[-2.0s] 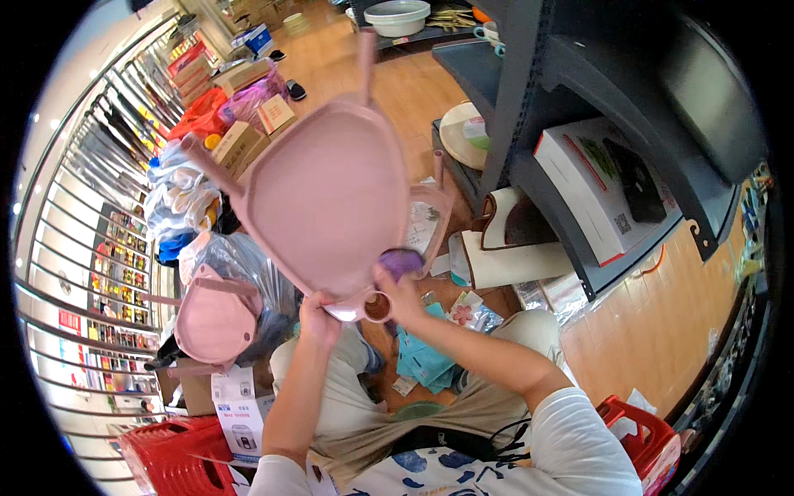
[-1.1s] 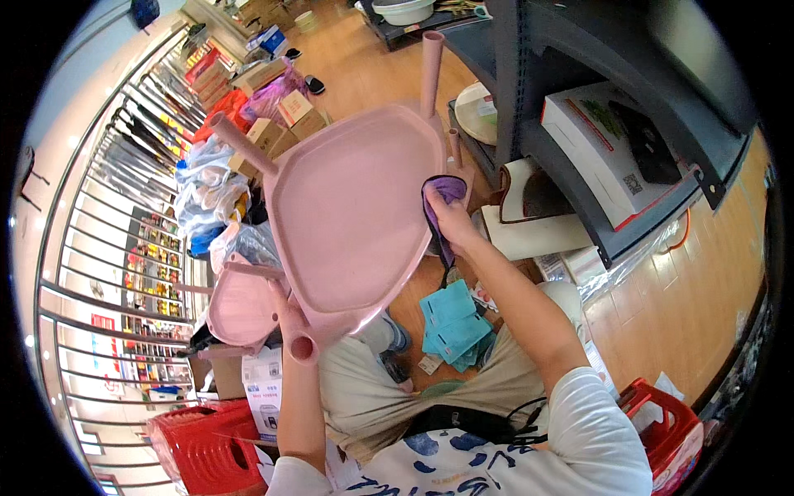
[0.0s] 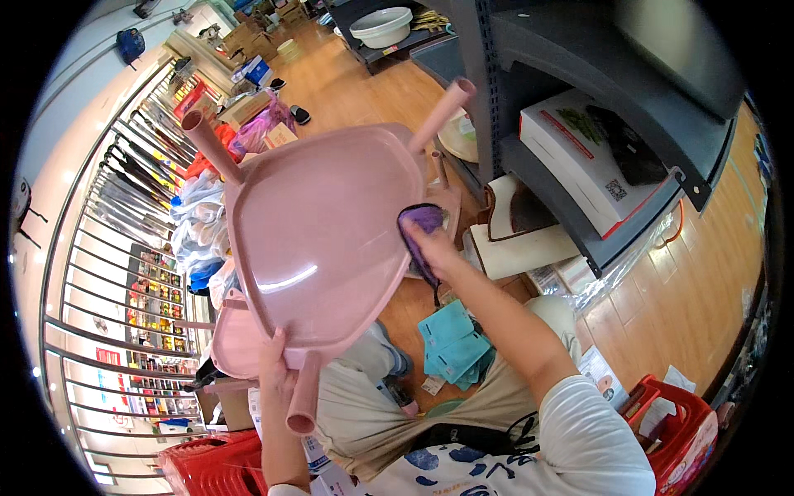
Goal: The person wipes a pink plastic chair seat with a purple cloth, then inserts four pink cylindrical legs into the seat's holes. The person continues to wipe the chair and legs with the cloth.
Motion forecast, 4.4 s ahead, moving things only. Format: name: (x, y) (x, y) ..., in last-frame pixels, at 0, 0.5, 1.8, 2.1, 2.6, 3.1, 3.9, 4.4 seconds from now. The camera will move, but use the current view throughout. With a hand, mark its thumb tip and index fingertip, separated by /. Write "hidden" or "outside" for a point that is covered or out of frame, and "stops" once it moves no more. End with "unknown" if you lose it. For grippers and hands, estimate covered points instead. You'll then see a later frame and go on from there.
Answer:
pink plastic seat with legs: (325, 236) (332, 249) (310, 245) (299, 242) (309, 250) (301, 244) (297, 263) (302, 248)
purple and gray cloth: (421, 226) (409, 263) (425, 250) (447, 207) (419, 228) (433, 224) (407, 257) (395, 298)
left hand: (281, 333)/(289, 319) (307, 346)/(295, 324) (318, 295)/(322, 281) (297, 305)/(303, 296) (306, 316)/(307, 303) (331, 326)/(318, 305) (303, 332)/(302, 322) (331, 311)/(334, 293)
right hand: (405, 222)/(405, 222) (391, 260)/(381, 267) (408, 239)/(410, 255) (433, 220)/(441, 227) (419, 236)/(411, 242) (423, 215)/(442, 239) (398, 263)/(410, 260) (375, 278)/(372, 285)

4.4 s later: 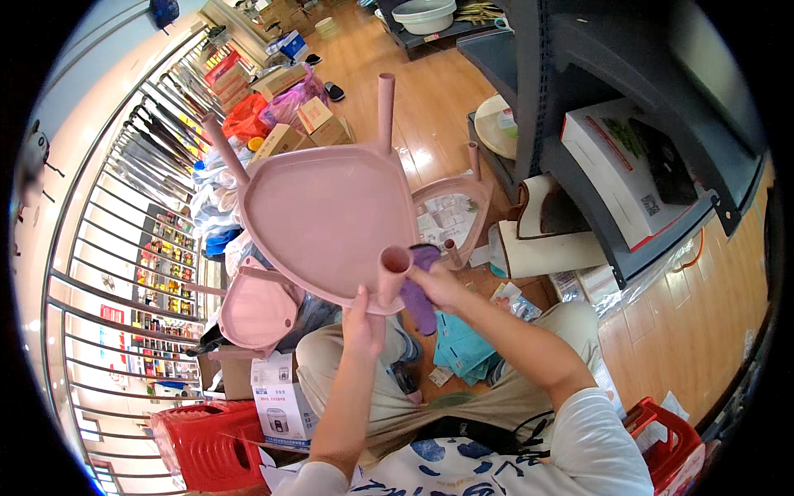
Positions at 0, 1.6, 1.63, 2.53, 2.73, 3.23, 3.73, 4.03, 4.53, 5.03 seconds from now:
pink plastic seat with legs: (333, 221) (370, 252) (368, 250) (365, 260) (346, 242) (357, 235) (365, 240) (353, 248) (371, 233) (368, 266)
purple and gray cloth: (422, 283) (483, 216) (485, 216) (480, 232) (473, 228) (457, 219) (461, 219) (474, 219) (472, 240) (437, 221)
left hand: (355, 288)/(359, 271) (333, 356)/(336, 352) (336, 355)/(338, 350) (307, 355)/(302, 351) (327, 349)/(322, 338) (363, 342)/(353, 314) (365, 350)/(354, 321) (349, 349)/(347, 335) (371, 347)/(360, 318) (377, 338)/(371, 319)
right hand: (405, 260)/(400, 267) (499, 193)/(481, 190) (501, 195)/(484, 191) (467, 218)/(458, 214) (496, 197)/(481, 195) (461, 208)/(438, 213) (457, 224)/(463, 218) (485, 201)/(479, 200) (473, 204)/(458, 211) (462, 220)/(467, 210)

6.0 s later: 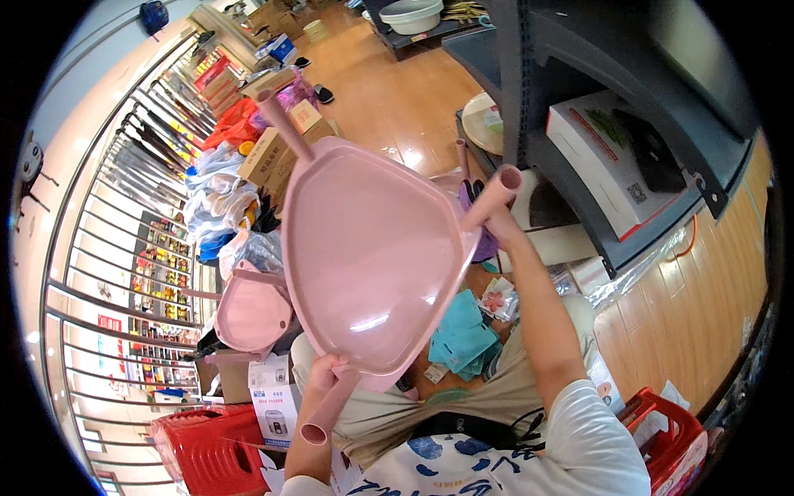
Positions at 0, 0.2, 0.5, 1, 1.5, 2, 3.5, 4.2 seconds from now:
pink plastic seat with legs: (371, 257) (369, 255) (354, 246) (327, 206) (324, 214) (293, 242) (267, 254) (269, 222)
purple and gray cloth: (479, 233) (477, 235) (466, 223) (391, 289) (408, 255) (403, 250) (398, 275) (452, 221)
left hand: (341, 360)/(348, 351) (332, 354)/(337, 336) (342, 352)/(339, 338) (319, 289)/(327, 279) (324, 288)/(334, 273) (310, 297)/(328, 277) (341, 285)/(333, 271) (316, 287)/(317, 270)
right hand: (466, 203)/(461, 202) (465, 217)/(462, 205) (463, 203)/(455, 200) (391, 292)/(386, 283) (401, 264)/(397, 274) (405, 263)/(397, 251) (393, 258)/(388, 254) (449, 206)/(445, 203)

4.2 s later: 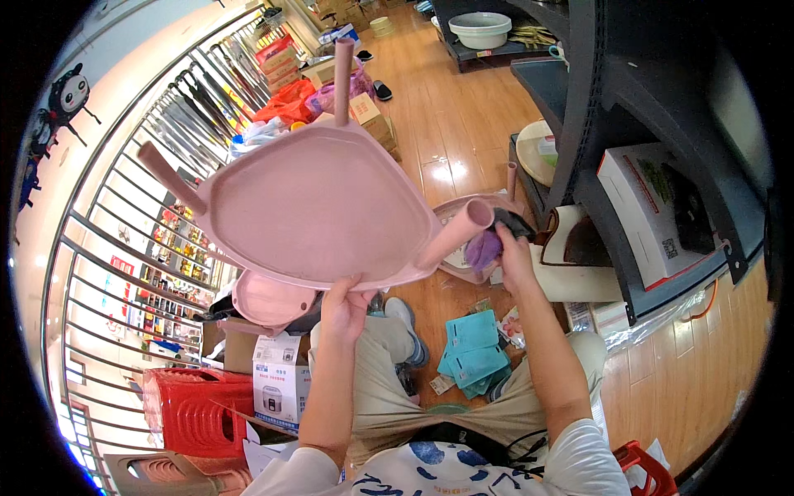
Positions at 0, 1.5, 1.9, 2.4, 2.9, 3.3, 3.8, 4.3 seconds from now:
pink plastic seat with legs: (318, 206) (406, 227) (398, 270) (380, 269) (420, 305) (417, 298) (397, 296) (409, 306)
purple and gray cloth: (493, 242) (402, 187) (399, 299) (403, 286) (406, 268) (370, 317) (380, 256) (394, 260)
left hand: (352, 279)/(355, 262) (452, 302)/(421, 273) (343, 252)/(361, 251) (331, 317)/(321, 282) (363, 355)/(351, 314) (346, 340)/(343, 301) (329, 357)/(319, 310) (334, 356)/(329, 310)
right hand: (493, 226)/(489, 223) (384, 196)/(392, 195) (391, 302)/(387, 290) (394, 292)/(405, 292) (403, 281)/(401, 286) (371, 350)/(360, 318) (371, 281)/(367, 255) (386, 280)/(382, 260)

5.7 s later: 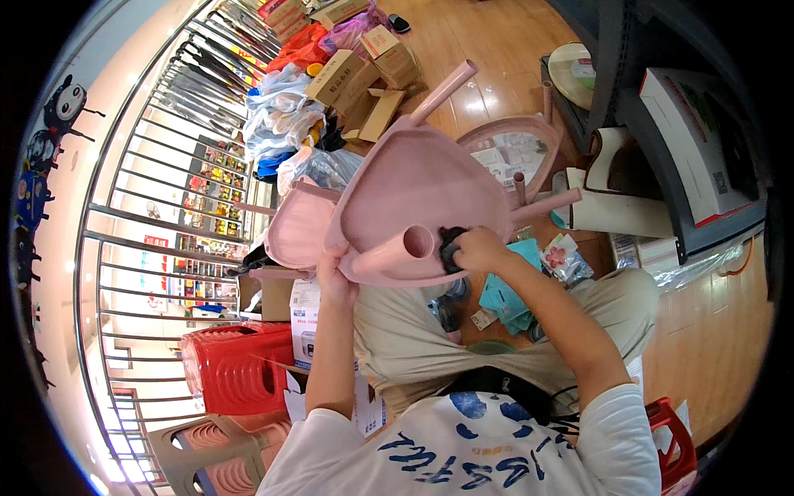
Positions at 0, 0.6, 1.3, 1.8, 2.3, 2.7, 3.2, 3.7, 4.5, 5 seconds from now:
pink plastic seat with legs: (419, 202) (415, 203) (402, 202) (408, 201) (397, 212) (410, 194) (410, 200) (449, 195) (426, 205) (384, 171)
purple and gray cloth: (449, 248) (421, 211) (408, 212) (390, 222) (462, 246) (392, 241) (491, 175) (391, 222) (426, 124) (361, 137)
left hand: (341, 246)/(344, 223) (333, 253)/(339, 236) (322, 258)/(328, 238) (319, 256)/(324, 233) (310, 265)/(315, 240) (331, 266)/(329, 237) (314, 263)/(322, 243) (365, 268)/(368, 248) (378, 289)/(366, 243) (409, 291)/(369, 254)
right hand: (450, 257)/(452, 253) (411, 236)/(405, 216) (394, 260)/(405, 226) (389, 276)/(385, 245) (469, 275)/(466, 250) (416, 294)/(406, 274) (517, 150)/(494, 148) (405, 265)/(386, 241) (426, 112)/(425, 112) (325, 135)/(336, 126)

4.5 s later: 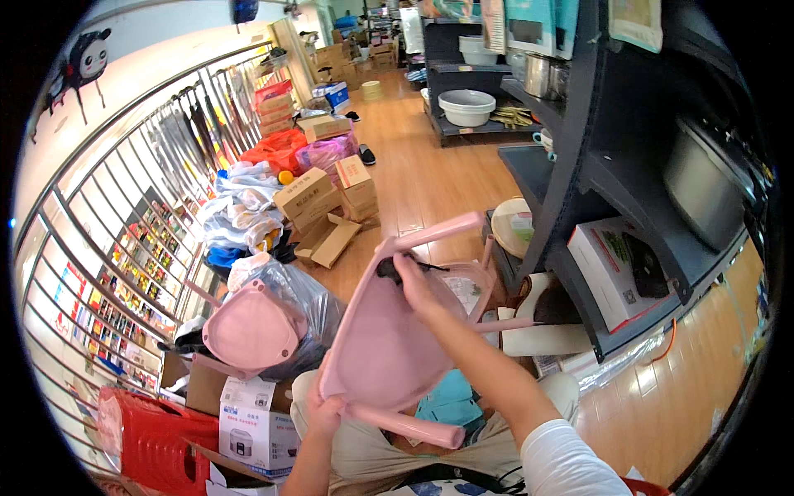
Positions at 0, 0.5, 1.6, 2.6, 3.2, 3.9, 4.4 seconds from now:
pink plastic seat with legs: (391, 335) (371, 304) (336, 280) (359, 302) (364, 304) (370, 326) (371, 326)
purple and gray cloth: (395, 268) (363, 274) (367, 341) (389, 340) (386, 307) (385, 343) (353, 353)
left hand: (344, 400)/(332, 359) (372, 403)/(342, 369) (286, 316)/(305, 309) (313, 352)/(331, 343) (339, 376)/(337, 356) (340, 404)/(329, 380) (331, 393)/(328, 372)
right hand: (398, 258)/(394, 256) (336, 264)/(341, 257) (372, 357)/(357, 343) (396, 364)/(381, 347) (384, 333)/(376, 319) (390, 364)/(376, 353) (361, 382)/(344, 371)

